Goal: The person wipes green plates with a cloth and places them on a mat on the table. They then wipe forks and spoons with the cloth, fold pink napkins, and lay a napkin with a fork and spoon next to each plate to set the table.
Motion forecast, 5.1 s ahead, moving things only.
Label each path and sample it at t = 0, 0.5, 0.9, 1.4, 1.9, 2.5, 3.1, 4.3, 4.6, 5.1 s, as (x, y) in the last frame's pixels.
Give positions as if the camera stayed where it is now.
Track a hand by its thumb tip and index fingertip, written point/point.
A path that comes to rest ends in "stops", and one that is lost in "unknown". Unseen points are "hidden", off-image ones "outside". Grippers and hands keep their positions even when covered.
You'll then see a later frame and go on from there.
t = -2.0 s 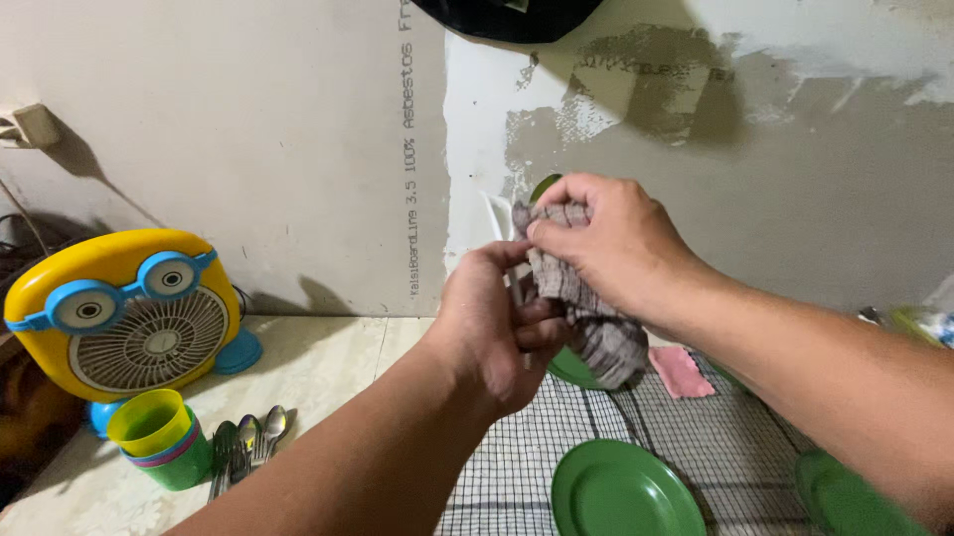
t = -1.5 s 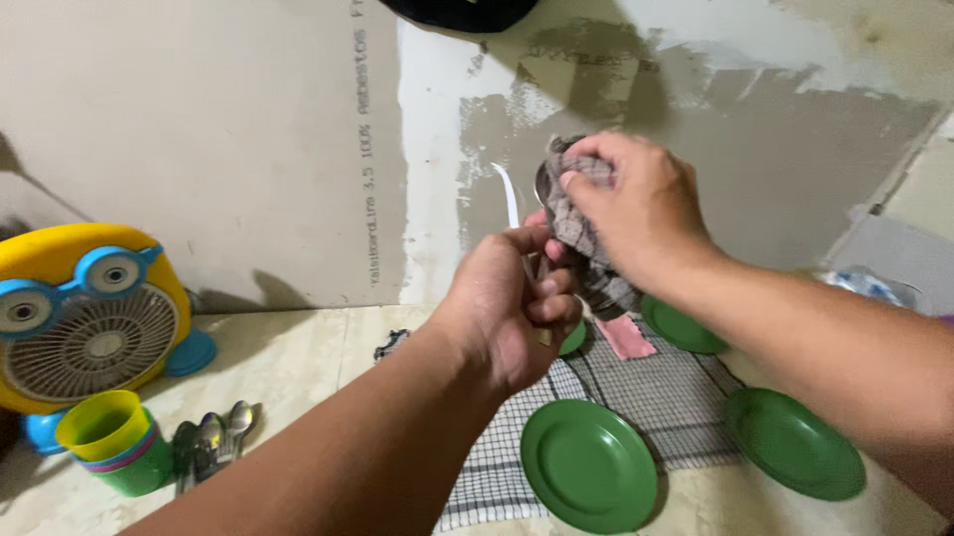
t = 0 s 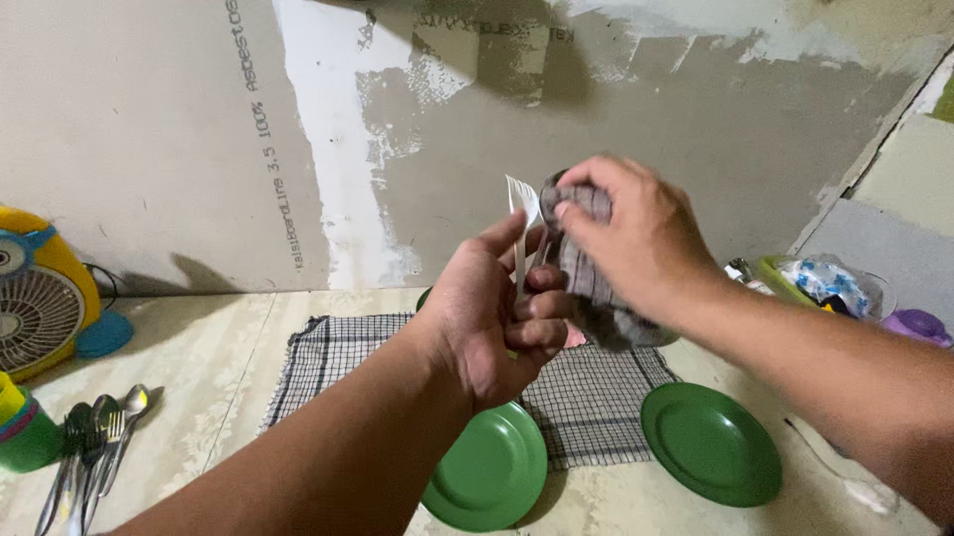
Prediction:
grey checked cloth: (593, 268) (586, 315) (594, 267) (570, 332) (561, 245) (467, 312) (528, 278) (508, 301) (540, 268) (514, 286)
white plastic fork: (522, 246) (509, 252) (526, 262) (503, 258) (488, 252) (429, 249) (472, 256) (466, 274) (479, 265) (475, 271)
metal spoon: (543, 253) (534, 244) (546, 276) (528, 261) (514, 270) (460, 249) (492, 286) (484, 281) (499, 291) (490, 279)
left hand: (517, 224)/(536, 251) (506, 238)/(528, 262) (533, 254)/(548, 277) (505, 244)/(524, 277) (499, 239)/(511, 266) (419, 241)/(462, 235) (491, 266)/(514, 254) (457, 260)/(501, 262) (496, 321)/(525, 250) (467, 251)/(528, 250)
right hand: (563, 205)/(568, 189) (542, 266)/(537, 248) (574, 211)/(582, 199) (543, 279)/(537, 252) (547, 190)/(555, 164) (455, 330)/(450, 302) (509, 213)/(508, 195) (486, 270)/(489, 247) (523, 217)/(529, 198) (495, 263)/(498, 242)

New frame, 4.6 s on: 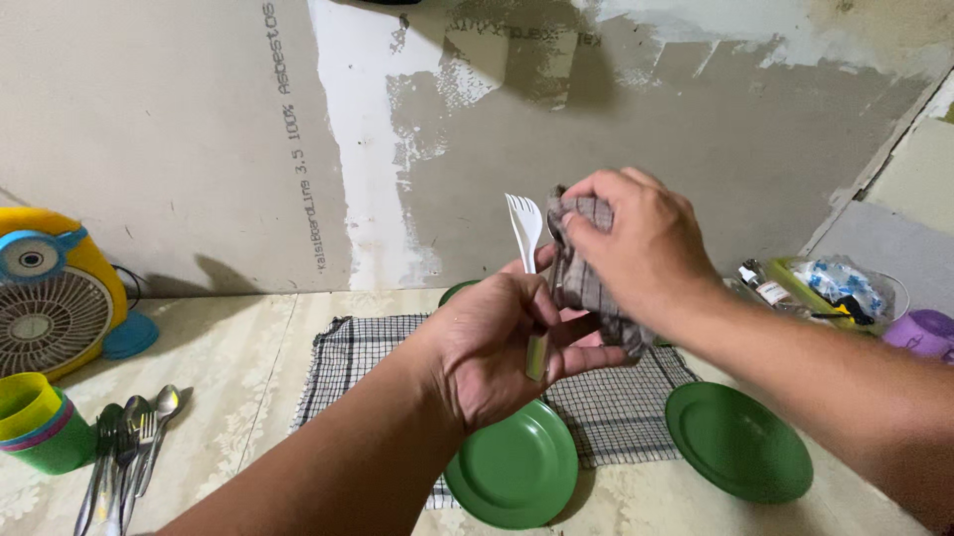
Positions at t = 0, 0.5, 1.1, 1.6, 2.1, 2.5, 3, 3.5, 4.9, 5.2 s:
grey checked cloth: (587, 268) (566, 286) (575, 299) (616, 246) (600, 304) (628, 331) (638, 266) (600, 328) (632, 257) (640, 260)
white plastic fork: (529, 265) (526, 271) (512, 272) (542, 261) (539, 265) (553, 272) (562, 281) (508, 270) (586, 292) (588, 289)
metal spoon: (549, 290) (541, 278) (547, 283) (581, 284) (586, 268) (606, 286) (603, 294) (545, 266) (619, 320) (622, 321)
left hand: (551, 319)/(571, 250) (519, 251)/(577, 250) (530, 273)/(566, 262) (583, 314)/(600, 240) (556, 231)/(586, 245) (582, 259)/(633, 277) (607, 325)/(604, 260) (524, 256)/(557, 250) (530, 218)/(634, 271) (526, 217)/(625, 283)
right hand: (572, 218)/(576, 199) (548, 263)/(548, 243) (565, 285)/(557, 260) (599, 209)/(600, 191) (594, 324)/(583, 293) (619, 326)/(607, 301) (625, 220)/(628, 195) (582, 337)/(571, 310) (641, 221)/(622, 193) (635, 219)/(608, 214)

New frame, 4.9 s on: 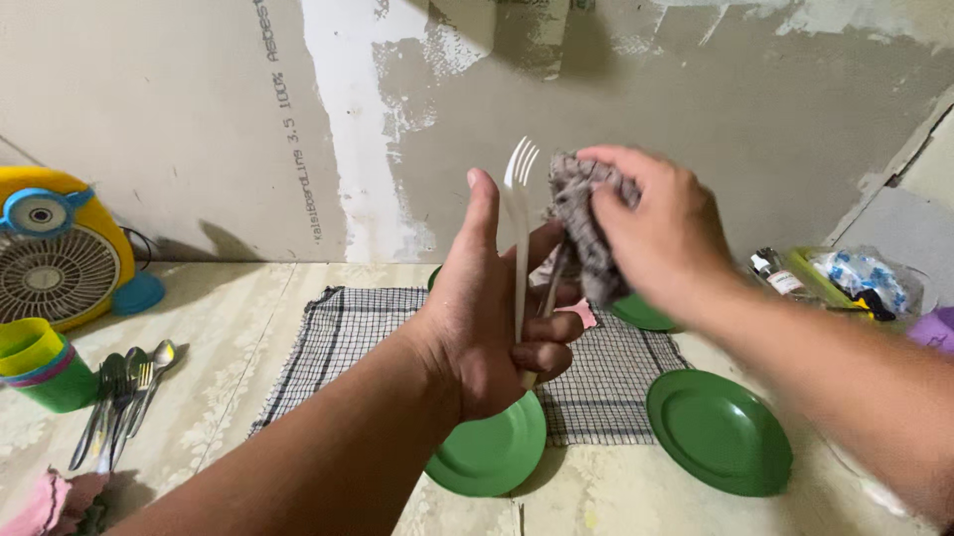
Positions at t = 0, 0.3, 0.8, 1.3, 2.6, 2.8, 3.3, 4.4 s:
grey checked cloth: (589, 223) (599, 227) (553, 262) (596, 247) (486, 236) (495, 254) (362, 241) (358, 235)
white plastic fork: (522, 253) (525, 250) (504, 273) (516, 274) (437, 262) (418, 260) (349, 263) (330, 228)
metal spoon: (555, 283) (559, 285) (550, 324) (567, 308) (495, 304) (464, 310) (396, 318) (378, 270)
left hand: (464, 173)/(574, 233) (462, 173)/(564, 245) (438, 226)/(568, 269) (453, 204)/(583, 256) (496, 290)/(525, 225) (460, 321)/(498, 224) (406, 285)/(416, 259) (344, 195)/(379, 206)
right hand: (596, 184)/(581, 156) (593, 183)/(568, 179) (582, 313)/(549, 289) (590, 181)/(572, 178) (492, 207)/(486, 191) (484, 186)/(481, 179) (380, 266)/(364, 247) (368, 238)/(368, 200)

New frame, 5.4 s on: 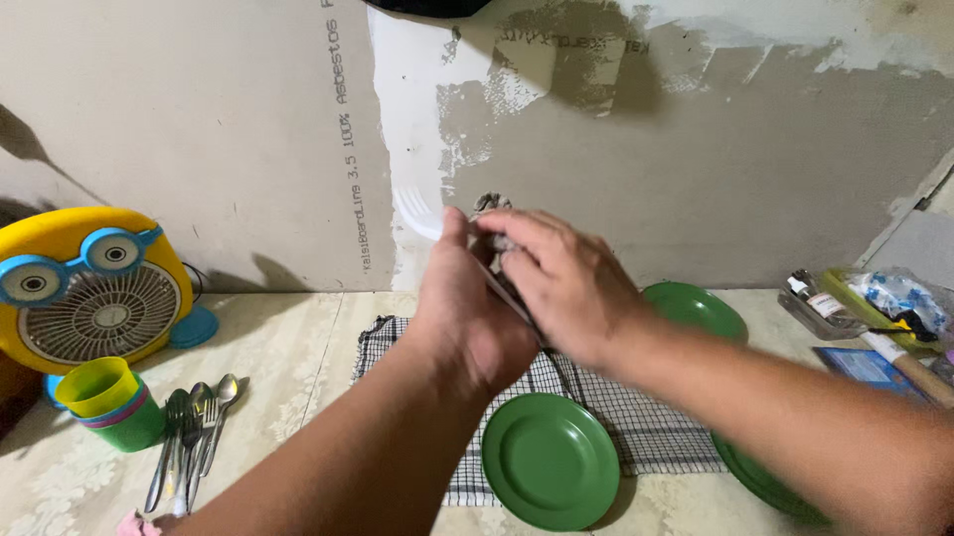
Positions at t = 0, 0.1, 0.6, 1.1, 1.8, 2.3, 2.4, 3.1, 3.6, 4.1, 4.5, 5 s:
grey checked cloth: (495, 238) (488, 255) (535, 298) (525, 277) (554, 339) (588, 303) (586, 296) (608, 280) (589, 266) (598, 256) (605, 248) (637, 272)
white plastic fork: (462, 253) (449, 255) (500, 276) (487, 288) (434, 271) (546, 229) (558, 221) (543, 232) (534, 232) (552, 230) (565, 240) (577, 264)
metal spoon: (507, 298) (493, 294) (544, 343) (543, 325) (480, 301) (522, 250) (496, 260) (512, 273) (520, 271) (528, 264) (545, 282) (543, 313)
left hand: (443, 227)/(529, 230) (429, 217)/(519, 226) (526, 240)/(577, 270) (511, 268)/(546, 266) (474, 277)/(503, 275) (540, 281)/(502, 248) (549, 270)/(497, 264) (521, 236)/(555, 223) (517, 233)/(552, 207) (494, 207)/(557, 223) (495, 216)/(566, 229) (562, 255)/(538, 292)
right hand: (514, 244)/(488, 230) (512, 267)/(484, 243) (553, 259)/(523, 225) (529, 246)/(506, 234) (579, 278)/(550, 296) (555, 196)/(542, 221) (586, 186)/(568, 208) (627, 193)/(585, 225) (560, 203)/(557, 207) (578, 197)/(587, 185) (589, 189)/(602, 170) (636, 199)/(625, 201)

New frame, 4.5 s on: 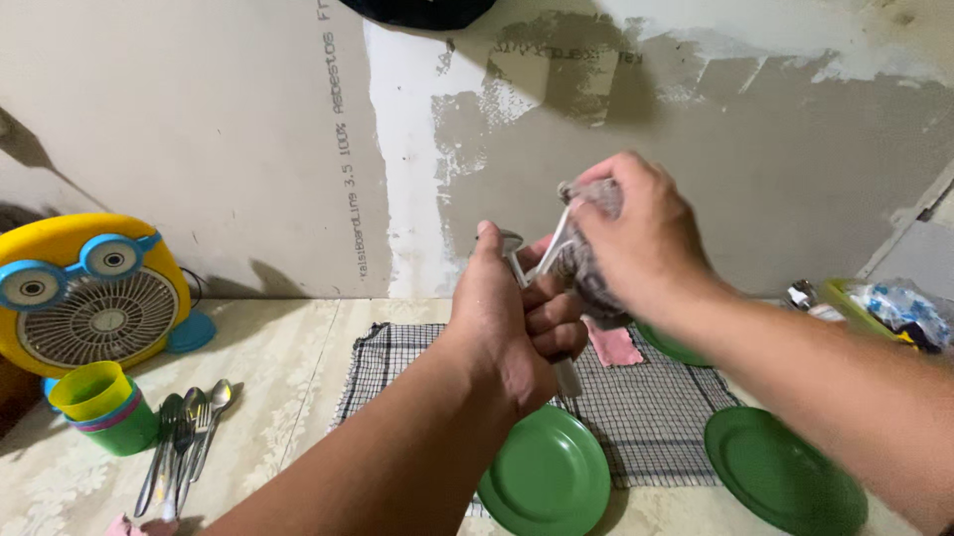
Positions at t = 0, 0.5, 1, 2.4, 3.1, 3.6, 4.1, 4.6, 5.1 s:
grey checked cloth: (592, 261) (625, 285) (593, 331) (649, 290) (654, 338) (635, 378) (665, 339) (689, 308) (672, 368)
white plastic fork: (550, 253) (560, 277) (540, 261) (601, 266) (609, 310) (594, 340) (629, 331) (591, 321) (622, 327)
metal spoon: (529, 295) (527, 326) (523, 310) (570, 315) (582, 366) (581, 372) (596, 386) (564, 374) (598, 385)
left hand: (480, 228)/(551, 241) (547, 267)/(521, 305) (468, 248)/(527, 280) (544, 236)/(602, 263) (545, 296)/(605, 318) (531, 304)/(592, 327) (590, 328)/(625, 339) (589, 331)/(595, 352) (611, 348)/(622, 369)
right hand: (575, 201)/(589, 182) (624, 212)/(614, 213) (556, 253)/(555, 257) (639, 225)/(646, 220) (638, 275)/(633, 261) (609, 342)/(604, 317) (651, 277)/(646, 266) (712, 247)/(716, 239) (637, 309)/(651, 287)

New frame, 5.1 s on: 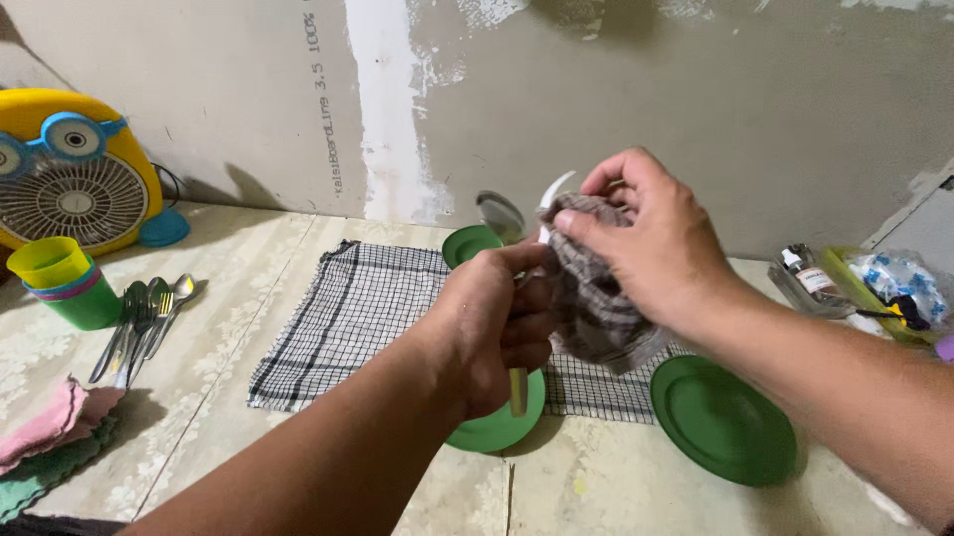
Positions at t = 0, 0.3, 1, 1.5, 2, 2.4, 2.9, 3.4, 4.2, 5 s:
grey checked cloth: (599, 286) (631, 244) (645, 245) (607, 275) (610, 272) (643, 273) (603, 294) (632, 264) (510, 258) (565, 248)
white plastic fork: (544, 232) (574, 238) (548, 248) (550, 250) (565, 233) (582, 244) (565, 210) (560, 217) (486, 177) (511, 206)
metal spoon: (510, 290) (531, 285) (508, 294) (520, 284) (550, 285) (543, 284) (531, 259) (522, 251) (452, 224) (481, 235)
left hand: (534, 257)/(533, 273) (562, 246)/(542, 273) (528, 258)/(560, 246) (482, 193)/(550, 236) (507, 178)/(565, 249) (508, 183)/(585, 233) (484, 157)/(556, 234) (487, 145)/(577, 211) (423, 119)/(493, 201) (453, 125)/(526, 200)
right hand: (569, 218)/(592, 198) (613, 183)/(645, 162) (667, 183)/(687, 157) (585, 219)/(593, 203) (585, 233)/(592, 215) (622, 206)/(632, 188) (578, 238)/(576, 221) (608, 191)/(613, 174) (482, 186)/(493, 171) (545, 180)/(555, 165)

